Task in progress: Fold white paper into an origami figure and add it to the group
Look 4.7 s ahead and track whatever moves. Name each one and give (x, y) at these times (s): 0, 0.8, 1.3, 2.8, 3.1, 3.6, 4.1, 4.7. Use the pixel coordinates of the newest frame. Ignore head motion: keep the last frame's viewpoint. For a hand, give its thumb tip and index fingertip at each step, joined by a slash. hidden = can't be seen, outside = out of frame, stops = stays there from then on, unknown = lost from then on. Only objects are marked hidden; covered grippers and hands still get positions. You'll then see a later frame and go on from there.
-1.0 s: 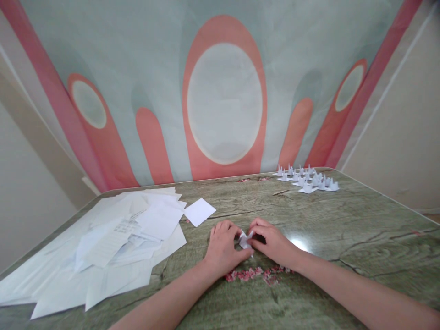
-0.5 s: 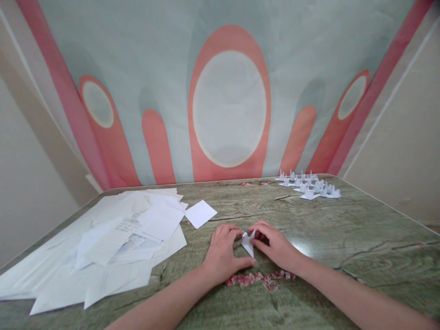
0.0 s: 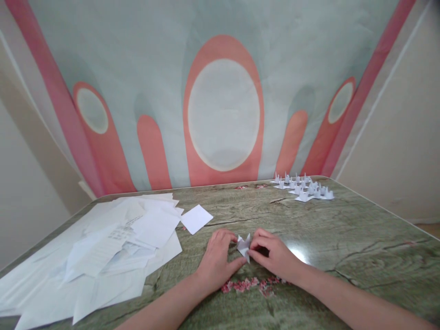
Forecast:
white origami crane: (244, 247) (246, 240) (245, 241) (247, 223) (255, 218) (286, 183) stops
left hand: (243, 259)/(240, 244) (240, 259)/(242, 247) (244, 262)/(244, 245) (243, 257)/(247, 237) (243, 256)/(243, 236) stops
right hand: (252, 252)/(254, 255) (255, 251)/(252, 249) (258, 244)/(251, 244) (251, 241)/(254, 243) (261, 226)/(264, 231) (289, 190)/(291, 193) unknown

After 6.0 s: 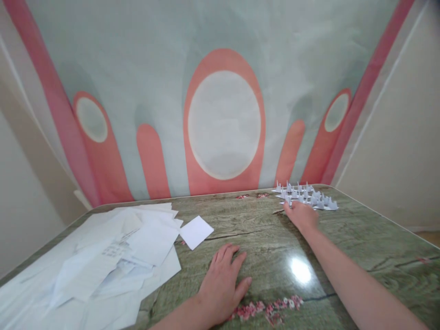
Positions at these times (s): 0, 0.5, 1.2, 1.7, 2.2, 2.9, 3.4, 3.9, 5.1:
square sheet of white paper: (197, 232) (200, 230) (203, 237) (250, 276) (247, 282) (248, 281) (251, 281) (248, 279) (247, 276)
left hand: (248, 281)/(248, 257) (204, 242)/(199, 229) (198, 241)/(201, 241) (241, 285)/(247, 280) unknown
right hand: (287, 203)/(292, 210) (281, 204)/(286, 214) (245, 244)/(251, 251) (265, 282)/(257, 282) (262, 297)/(267, 309) (257, 279)/(255, 276) (257, 277)/(255, 282) (258, 288)/(254, 289) (260, 285)/(251, 275)

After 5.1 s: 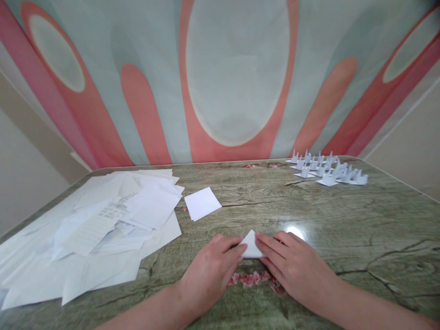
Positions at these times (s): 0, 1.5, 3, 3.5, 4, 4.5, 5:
left hand: (238, 259)/(251, 250) (237, 260)/(247, 252) (234, 264)/(251, 254) (234, 266)/(250, 253) (235, 266)/(249, 253) (233, 267)/(249, 253) (237, 263)/(249, 251)

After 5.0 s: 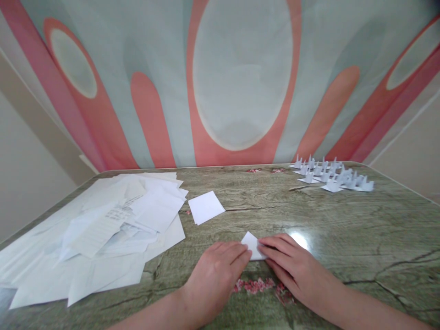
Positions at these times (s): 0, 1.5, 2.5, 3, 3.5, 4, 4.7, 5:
square sheet of white paper: (252, 247) (249, 237) (252, 239) (254, 240) (251, 238) stops
left hand: (241, 268)/(253, 256) (251, 268)/(251, 246) (258, 281)/(251, 248) (257, 283)/(255, 252) (258, 280)/(253, 251) (245, 278)/(233, 253) (241, 281)/(234, 257) (238, 253)/(237, 239)
right hand: (272, 259)/(257, 251) (267, 256)/(252, 247) (277, 260)/(266, 251) (282, 255)/(273, 250) (269, 264)/(257, 252) (275, 266)/(260, 251) (293, 258)/(278, 253) (280, 245)/(269, 244)

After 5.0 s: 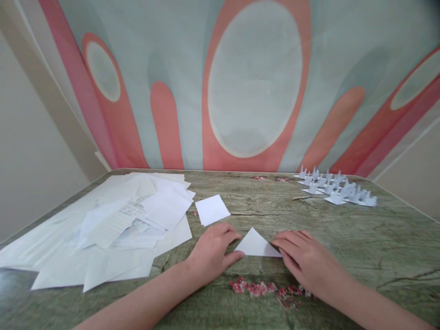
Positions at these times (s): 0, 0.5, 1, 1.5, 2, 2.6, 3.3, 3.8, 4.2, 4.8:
square sheet of white paper: (255, 245) (254, 248) (251, 239) (249, 238) (249, 236) (248, 236) (253, 232) (253, 234) stops
left hand: (244, 255)/(243, 242) (245, 259)/(249, 243) (246, 268)/(252, 235) (248, 272)/(247, 234) (243, 261)/(246, 237) (239, 237)/(239, 249) (254, 269)/(258, 239) (255, 274)/(258, 237) (237, 249)/(254, 240) (238, 246)/(254, 240)
right hand: (284, 250)/(273, 249) (261, 247)/(255, 228) (269, 246)/(261, 250) (271, 242)/(262, 244) (264, 246)/(256, 245) (263, 239)/(266, 252) (262, 233)/(266, 243) (262, 235)/(263, 236) (263, 235)/(261, 234) (261, 235)/(259, 237)

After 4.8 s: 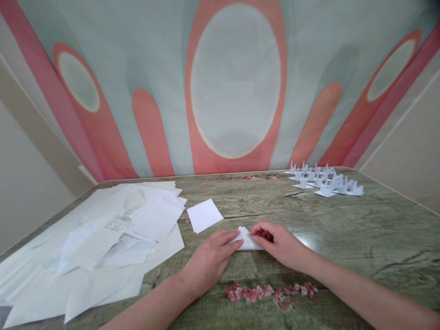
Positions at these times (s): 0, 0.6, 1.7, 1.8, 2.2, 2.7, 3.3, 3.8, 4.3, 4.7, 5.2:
square sheet of white paper: (245, 240) (245, 242) (246, 244) (246, 244) (243, 244) (242, 239) (242, 240) (243, 239) (244, 238) (246, 231) (246, 225)
left hand: (232, 252)/(247, 244) (234, 251)/(245, 244) (235, 254)/(244, 246) (234, 255)/(244, 246) (235, 254)/(244, 246) (232, 253)/(241, 244) (233, 253)/(242, 245) (237, 255)/(246, 246) (247, 261)/(249, 244) (243, 244)/(250, 231) (247, 245)/(249, 226)
right hand: (254, 238)/(253, 240) (260, 241)/(253, 242) (263, 243)/(255, 243) (260, 245)/(253, 244) (252, 254)/(242, 247) (252, 247)/(244, 240) (252, 247)/(245, 239) (258, 249)/(245, 240) (259, 247)/(247, 239) (260, 238)/(248, 231) (261, 237)/(248, 232)

